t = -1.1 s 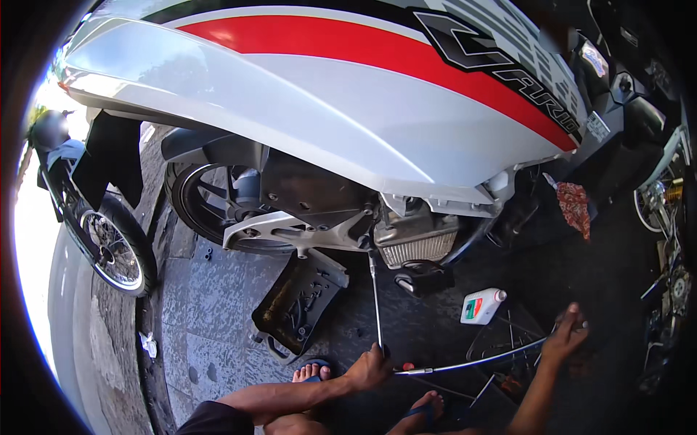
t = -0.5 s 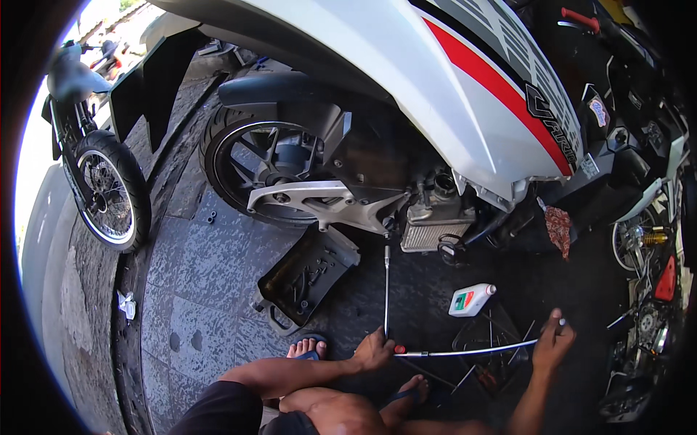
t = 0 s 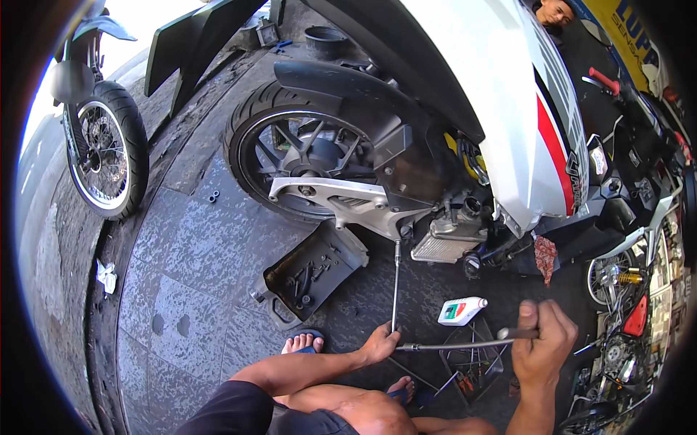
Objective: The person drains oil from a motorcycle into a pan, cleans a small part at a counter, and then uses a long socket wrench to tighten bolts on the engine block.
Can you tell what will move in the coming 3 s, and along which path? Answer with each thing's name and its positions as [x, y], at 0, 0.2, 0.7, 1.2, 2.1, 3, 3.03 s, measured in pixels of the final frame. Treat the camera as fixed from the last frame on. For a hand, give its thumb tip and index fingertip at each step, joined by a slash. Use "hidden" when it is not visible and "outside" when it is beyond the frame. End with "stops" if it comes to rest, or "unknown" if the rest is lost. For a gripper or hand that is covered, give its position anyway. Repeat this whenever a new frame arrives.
chrome socket wrench with long extension: [395, 289] [398, 287] [400, 285] [395, 284] [382, 282] [395, 288] [395, 286]
long T-handle socket wrench: [463, 346] [447, 349] [383, 345] [344, 336] [434, 346] [462, 351] [459, 350]
left hand: [399, 332]/[400, 332] [401, 331]/[403, 331] [403, 331]/[408, 332] [396, 331]/[402, 332] [381, 338]/[370, 339] [398, 333]/[402, 333] [398, 332]/[402, 332]
right hand: [528, 304]/[535, 324] [492, 317]/[515, 339] [399, 347]/[422, 346] [264, 319]/[275, 323] [488, 333]/[485, 327] [525, 315]/[537, 335] [520, 315]/[534, 335]

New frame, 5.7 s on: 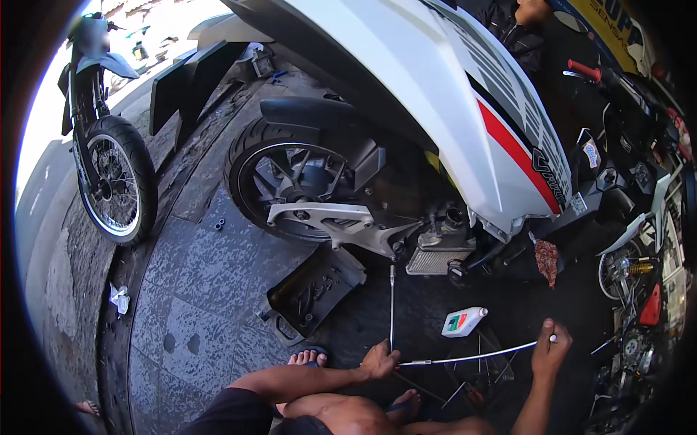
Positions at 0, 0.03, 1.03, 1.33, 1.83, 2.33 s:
long T-handle socket wrench: [479, 356] [479, 355] [398, 342] [356, 344] [399, 327] [463, 354]
left hand: [396, 351]/[390, 350] [396, 350]/[392, 349] [404, 346]/[409, 348] [401, 348]/[403, 348] [394, 351]/[396, 351] [406, 352]/[386, 345]
right hand: [548, 322]/[543, 340] [547, 319]/[545, 337] [411, 316]/[436, 316] [283, 337]/[294, 332] [316, 333]/[335, 316] [520, 329]/[518, 323]

